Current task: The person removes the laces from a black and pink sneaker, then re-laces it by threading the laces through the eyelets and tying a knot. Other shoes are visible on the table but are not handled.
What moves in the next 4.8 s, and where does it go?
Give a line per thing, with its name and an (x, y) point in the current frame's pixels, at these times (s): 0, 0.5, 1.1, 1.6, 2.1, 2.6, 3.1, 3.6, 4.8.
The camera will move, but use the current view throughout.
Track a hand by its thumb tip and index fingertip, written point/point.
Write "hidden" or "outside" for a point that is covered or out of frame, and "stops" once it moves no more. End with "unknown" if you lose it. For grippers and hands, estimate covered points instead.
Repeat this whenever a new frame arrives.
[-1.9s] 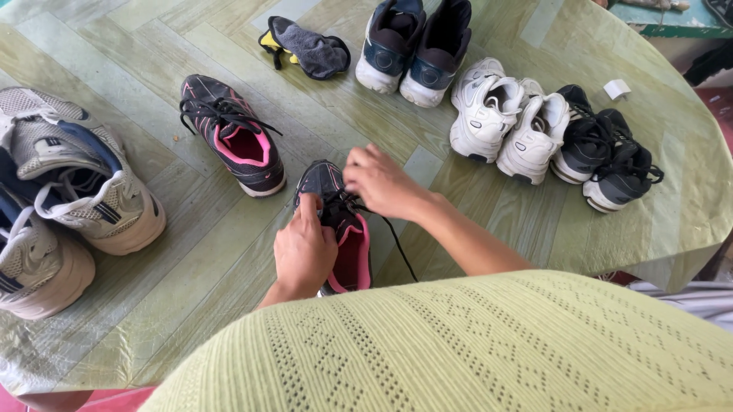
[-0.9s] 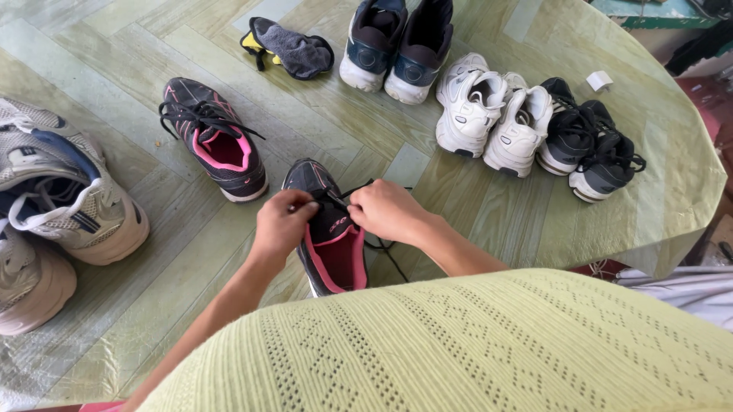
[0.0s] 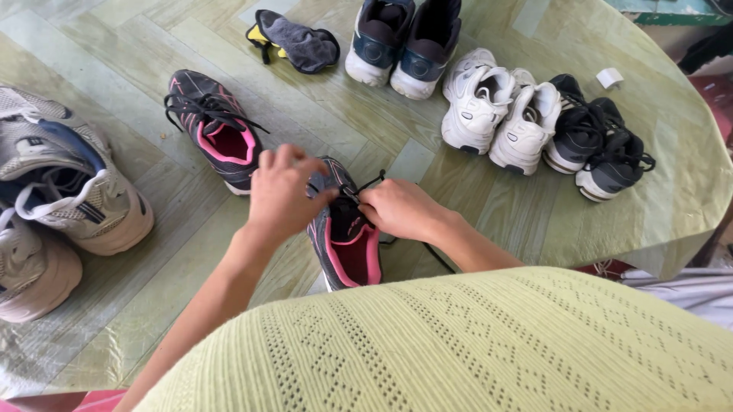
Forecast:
black shoelace: (349, 197) (344, 200) (329, 197) (342, 195) (337, 202) (361, 191) (335, 199) (357, 189) (315, 202)
left hand: (323, 193)/(316, 181) (309, 151)/(300, 146) (274, 165)/(274, 166) (307, 177)/(308, 182) (258, 187)/(238, 168) (346, 231)/(332, 201) (223, 232)/(230, 210) (347, 228)/(311, 211) (319, 216)/(316, 206)
right hand: (361, 210)/(371, 213) (376, 211)/(387, 214) (381, 207)/(390, 211) (379, 207)/(388, 211) (390, 179)/(390, 191) (461, 116)/(461, 113) (442, 176)/(434, 166) (435, 158)/(457, 170) (340, 214)/(341, 209)

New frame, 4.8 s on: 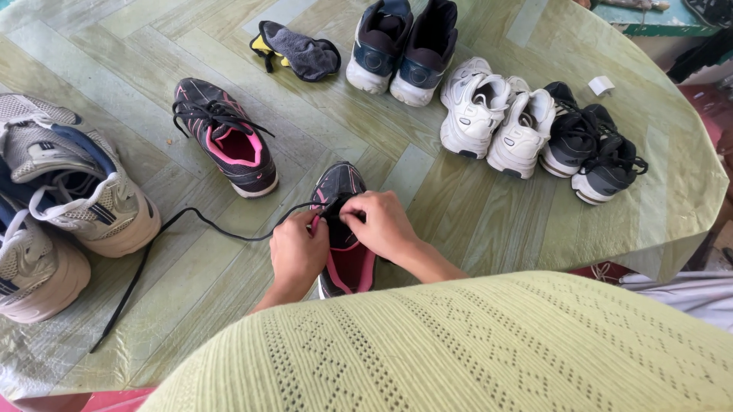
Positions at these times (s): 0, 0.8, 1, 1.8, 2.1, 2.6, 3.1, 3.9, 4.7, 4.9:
black and pink sneaker: (342, 232) (346, 230) (348, 232) (353, 229) (353, 230) (355, 230) (357, 231) (335, 227) stops
black shoelace: (318, 205) (294, 189) (301, 193) (361, 202) (362, 202) (365, 202) (371, 201) (397, 215) (382, 203) (368, 198)
left hand: (322, 219)/(319, 209) outside/(21, 80) (3, 56)/(34, 54) (349, 211)/(346, 203) (348, 213)/(345, 205) (360, 215)/(356, 208) (368, 209)/(368, 203) (305, 230)/(293, 197) (316, 226)/(318, 202) (324, 228)/(320, 201)
right hand: (343, 217)/(344, 212) (380, 196)/(394, 194) (369, 217)/(375, 212) (381, 208)/(373, 208) (381, 209)/(372, 209) (381, 209)/(372, 210) (382, 199)/(374, 205) (583, 255)/(582, 256) (378, 210)/(373, 220) (367, 215)/(367, 206)

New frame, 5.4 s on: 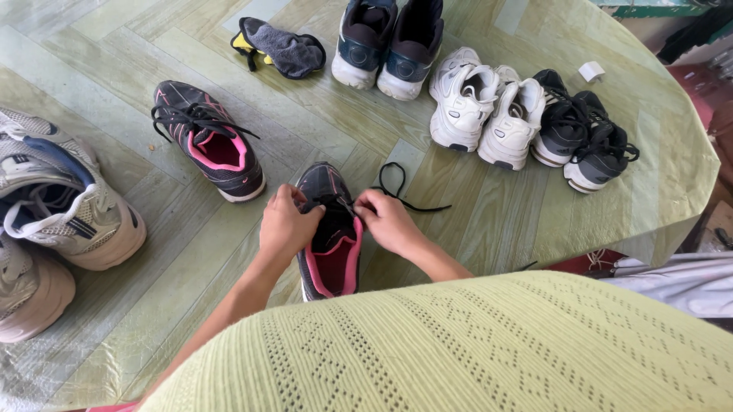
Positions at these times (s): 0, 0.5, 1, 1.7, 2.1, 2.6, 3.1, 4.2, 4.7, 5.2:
black and pink sneaker: (329, 231) (329, 229) (330, 229) (332, 228) (326, 225) (324, 228) (328, 228) (336, 228) (345, 227) (346, 226)
black shoelace: (354, 203) (371, 195) (366, 192) (367, 194) (332, 196) (325, 200) (319, 201) (328, 203) (343, 202) (343, 202)
left hand: (323, 211)/(301, 196) (322, 236)/(301, 211) (321, 230)/(307, 211) (319, 223)/(312, 214) (301, 216)/(296, 208) (299, 217)/(300, 210) (312, 201)/(312, 207) (88, 169)/(43, 147) (328, 223)/(324, 199) (344, 223)/(325, 216)
right hand: (357, 208)/(357, 211) (448, 200)/(449, 195) (390, 131)/(382, 123) (372, 135)/(369, 132) (326, 210)/(328, 205) (318, 213)/(320, 211) (328, 198)/(330, 195) (350, 170)/(359, 145) (363, 207)/(369, 199) (358, 227)/(353, 210)

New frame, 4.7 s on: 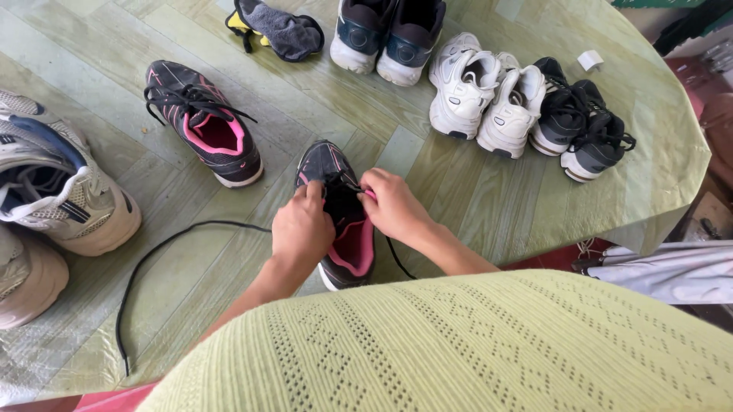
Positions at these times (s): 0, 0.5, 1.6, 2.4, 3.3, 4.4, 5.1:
black shoelace: (339, 192) (339, 192) (299, 202) (329, 190) (335, 193) (315, 203) (286, 205)
left hand: (323, 213)/(319, 188) (339, 213)/(320, 205) (107, 157)/(118, 143) (315, 199)/(314, 185) (326, 202)/(321, 199) (217, 222)/(218, 233) outside
right hand: (359, 196)/(365, 188) (354, 217)/(349, 199) (364, 227)/(364, 215) (348, 186)/(345, 179) (343, 200)/(342, 195) (359, 244)/(354, 220) (355, 239)/(348, 208)

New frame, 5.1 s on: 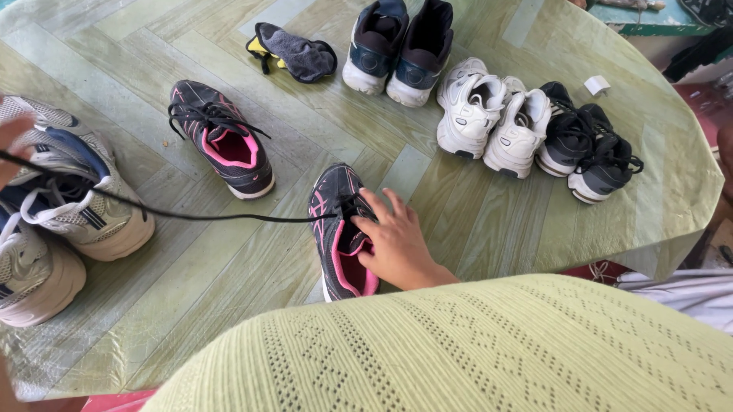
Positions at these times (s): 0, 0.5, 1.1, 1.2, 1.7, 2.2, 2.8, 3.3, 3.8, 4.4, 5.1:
black and pink sneaker: (342, 232) (355, 235) (362, 231) (361, 231) (362, 232) (367, 231) (367, 227) (327, 227) (326, 230) (337, 232) (331, 236)
black shoelace: (298, 219) (356, 195) (364, 208) (363, 208) (365, 208) (366, 206) (370, 205) (368, 203) (326, 207) (341, 207) (349, 181)
left hand: (17, 143)/(36, 140) (376, 181)/(373, 178) (358, 216)/(353, 213) (358, 216)/(355, 210) (349, 220)/(354, 217) (355, 227)/(362, 225) (347, 238)/(330, 180) (313, 245)/(279, 194) (323, 239)/(303, 207) (329, 239)/(319, 214) (355, 122)/(357, 139)
right hand: (364, 253)/(358, 223) (366, 239)/(367, 221) (380, 234)/(378, 217) (378, 235)/(378, 217) (378, 235)/(374, 213) (388, 224)/(369, 221) (386, 220)/(387, 222) (606, 118)/(612, 106) (333, 223)/(331, 212) (351, 212)/(361, 209) (401, 140)/(395, 147)

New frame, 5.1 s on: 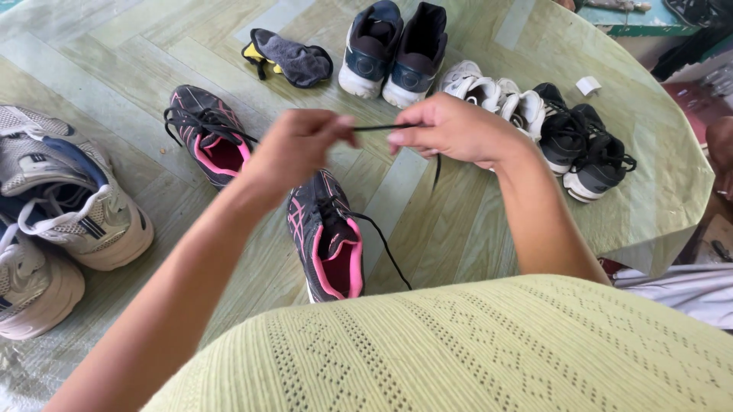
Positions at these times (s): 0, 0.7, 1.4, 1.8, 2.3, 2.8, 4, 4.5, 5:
black and pink sneaker: (326, 237) (326, 237) (320, 232) (330, 233) (330, 233) (329, 231) (339, 224) (333, 228) (313, 218)
black shoelace: (344, 183) (323, 213) (343, 212) (342, 211) (342, 211) (344, 209) (381, 214) (341, 201) (350, 203)
left hand: (349, 124)/(351, 141) (322, 189)/(318, 200) (343, 217)/(340, 211) (338, 226)/(336, 221) (338, 222)/(336, 217) (342, 221)/(340, 215) (319, 236)/(295, 208) (319, 228)/(305, 199) (305, 224)/(288, 203)
right hand: (394, 141)/(389, 149) (350, 215)/(365, 216) (352, 220)/(345, 223) (361, 218)/(355, 225) (360, 220)/(353, 225) (360, 212)/(351, 221) (577, 244)/(573, 237) (359, 208)/(358, 205) (378, 234)/(369, 258)

